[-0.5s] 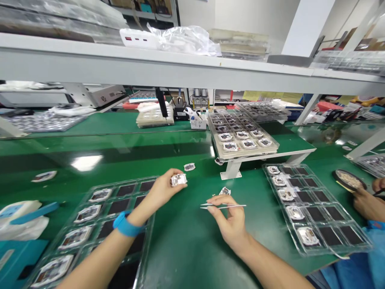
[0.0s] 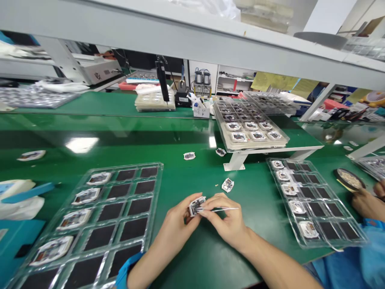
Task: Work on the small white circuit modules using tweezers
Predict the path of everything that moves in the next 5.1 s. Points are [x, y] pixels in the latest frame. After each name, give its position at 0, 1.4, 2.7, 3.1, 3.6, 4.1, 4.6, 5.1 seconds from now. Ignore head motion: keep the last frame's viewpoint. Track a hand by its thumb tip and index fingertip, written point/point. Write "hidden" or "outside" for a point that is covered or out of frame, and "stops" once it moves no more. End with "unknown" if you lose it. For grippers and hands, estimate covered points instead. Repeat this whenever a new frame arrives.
metal tweezers: [220, 210] [226, 198] [227, 197] [226, 192] [227, 191] [226, 193] [226, 196] [224, 196]
left hand: [202, 213]/[203, 196] [200, 205]/[205, 202] [204, 204]/[206, 202] [205, 208]/[205, 200] [206, 211]/[206, 201] [205, 211]/[206, 201] [204, 203]/[204, 202] [198, 201]/[205, 203]
right hand: [202, 211]/[202, 212] [209, 203]/[210, 202] [208, 202]/[211, 202] [210, 197]/[214, 196] [210, 196]/[215, 196] [210, 196]/[213, 197] [208, 200]/[210, 201] [207, 202]/[210, 201]

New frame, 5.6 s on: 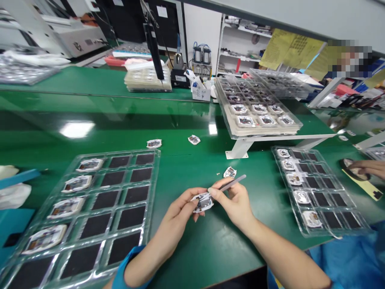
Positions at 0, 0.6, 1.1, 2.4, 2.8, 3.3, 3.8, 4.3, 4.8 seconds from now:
small white circuit module: [203, 202] [204, 202] [204, 203] [200, 201] [200, 206] [195, 209] stops
metal tweezers: [228, 185] [228, 185] [227, 184] [232, 187] [229, 188] [230, 211] [229, 202] [225, 194] [226, 195]
left hand: [201, 196]/[207, 194] [204, 204]/[208, 195] [203, 205]/[209, 195] [195, 191]/[205, 191] [199, 194]/[206, 199] [200, 195]/[203, 199] [201, 196]/[205, 202] [204, 196]/[203, 206] [204, 195]/[203, 205]
right hand: [210, 190]/[213, 189] [210, 190]/[213, 189] [210, 189]/[214, 190] [213, 191]/[217, 188] [210, 193]/[213, 192] [206, 209]/[205, 211] [209, 204]/[208, 205] [206, 201]/[209, 199] [208, 200]/[209, 200]

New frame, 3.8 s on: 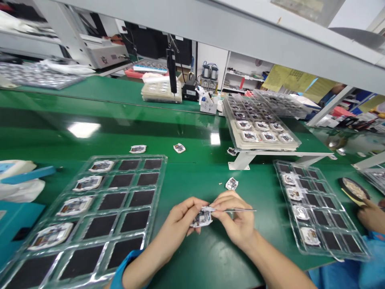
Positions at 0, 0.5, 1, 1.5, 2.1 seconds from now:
metal tweezers: [233, 210] [229, 202] stops
right hand: [214, 211]/[214, 211] [211, 208]/[214, 206] [212, 207]/[214, 208] [215, 203]/[217, 204] [214, 204]/[215, 204]

